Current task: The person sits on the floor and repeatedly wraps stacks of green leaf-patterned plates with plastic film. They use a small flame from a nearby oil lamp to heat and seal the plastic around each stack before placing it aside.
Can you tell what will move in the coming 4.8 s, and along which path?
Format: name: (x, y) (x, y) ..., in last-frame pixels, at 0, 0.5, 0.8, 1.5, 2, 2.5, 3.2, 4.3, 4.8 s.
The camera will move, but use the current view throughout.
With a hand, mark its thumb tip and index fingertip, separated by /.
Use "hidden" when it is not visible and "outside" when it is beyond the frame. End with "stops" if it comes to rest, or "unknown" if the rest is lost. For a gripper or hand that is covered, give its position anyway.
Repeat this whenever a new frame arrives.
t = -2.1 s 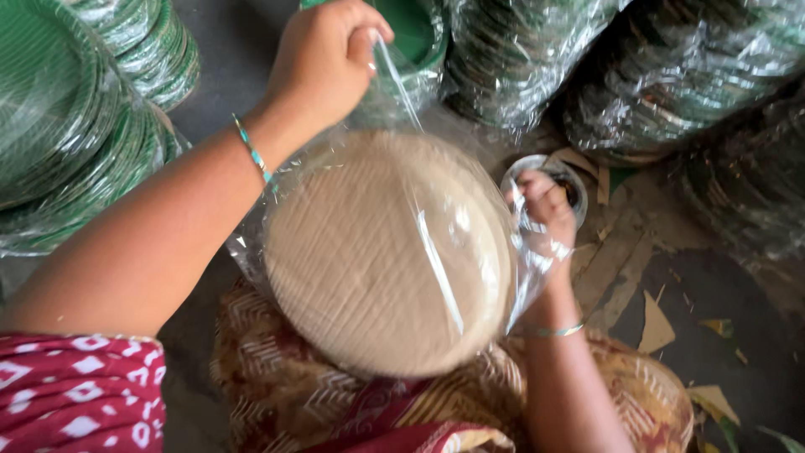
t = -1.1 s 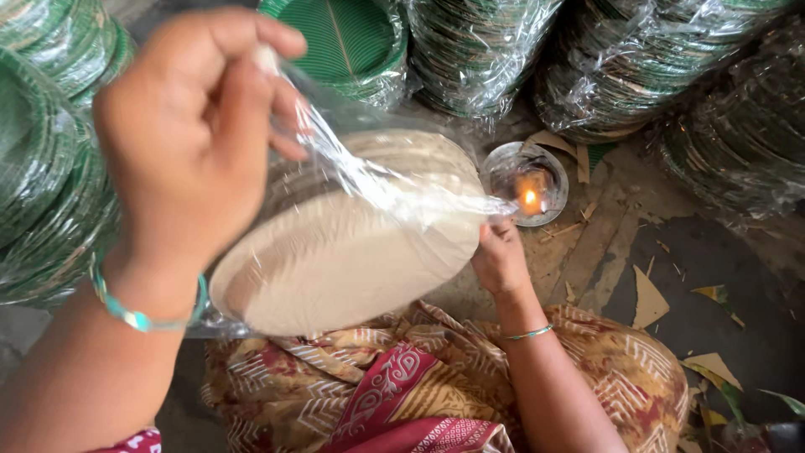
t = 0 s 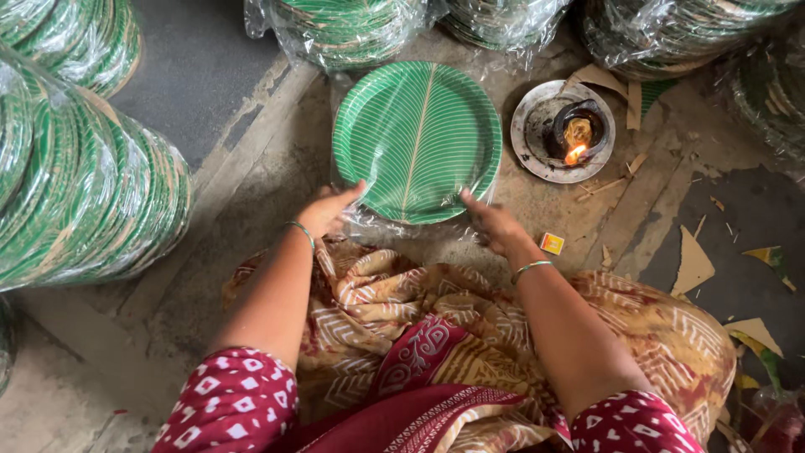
stack of green leaf-patterned plates in clear plastic: (416, 143) (440, 147) (452, 195) (534, 223) (462, 202) (475, 205) (465, 209) (484, 220) (462, 198)
left hand: (363, 185)/(341, 190) (378, 186)/(380, 200) (331, 196)/(326, 191) (357, 93)/(359, 92) (413, 109)/(413, 107) (445, 116)/(439, 118) (416, 119)/(424, 118) (427, 218)/(396, 185) (417, 188)/(392, 142)
right hand: (464, 197)/(484, 199) (513, 188)/(508, 200) (607, 213)/(589, 192) (571, 158)/(566, 158) (556, 164)/(555, 166) (560, 170)/(571, 170) (522, 202)/(521, 182) (569, 176)/(564, 180) (558, 190)/(560, 180)

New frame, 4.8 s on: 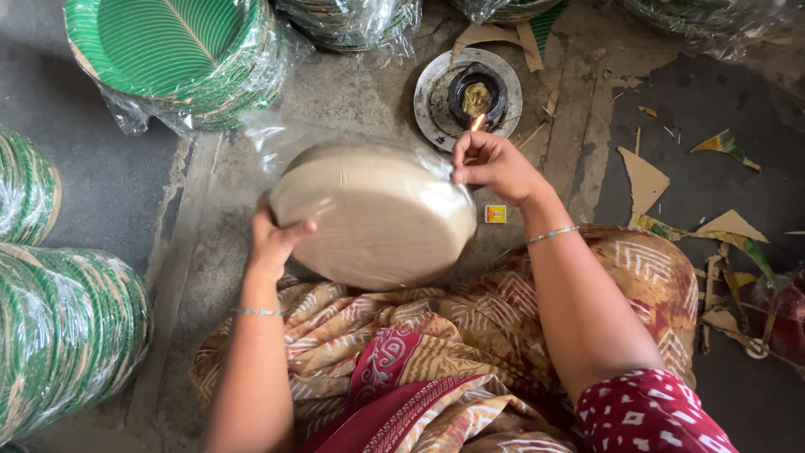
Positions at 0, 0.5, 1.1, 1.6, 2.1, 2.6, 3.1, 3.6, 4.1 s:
stack of green leaf-patterned plates in clear plastic: (372, 214) (346, 188) (342, 214) (314, 68) (412, 196) (407, 208) (394, 242) (427, 204) (379, 206)
left hand: (322, 224)/(293, 186) (311, 252)/(275, 209) (234, 269)/(230, 263) (194, 142)/(195, 131) (329, 153)/(328, 155) (319, 158)/(320, 161) (390, 165)/(382, 164) (335, 188)/(337, 201) (330, 232)/(284, 177)
right hand: (456, 170)/(458, 159) (414, 213)/(422, 200) (475, 203)/(480, 194) (451, 128)/(445, 138) (482, 131)/(478, 129) (470, 144)/(477, 134) (409, 182)/(405, 172) (482, 123)/(476, 132) (469, 161)/(456, 143)

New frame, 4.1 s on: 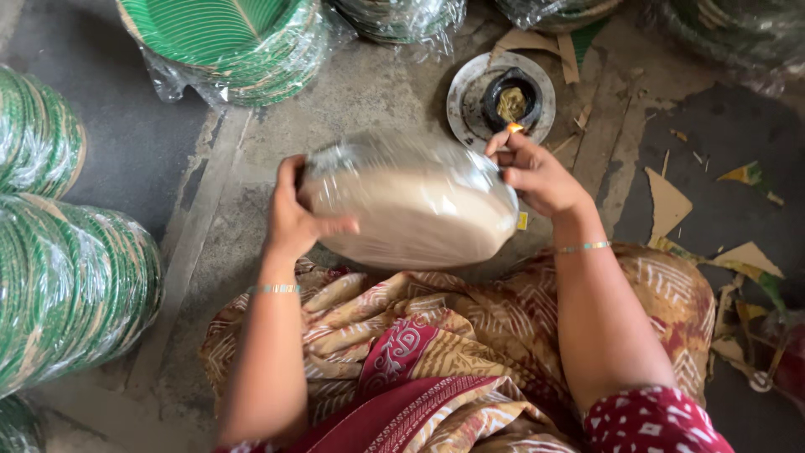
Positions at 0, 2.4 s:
stack of green leaf-patterned plates in clear plastic: (216, 18) (228, 197)
right hand: (505, 170)/(491, 150) (401, 176)/(394, 147)

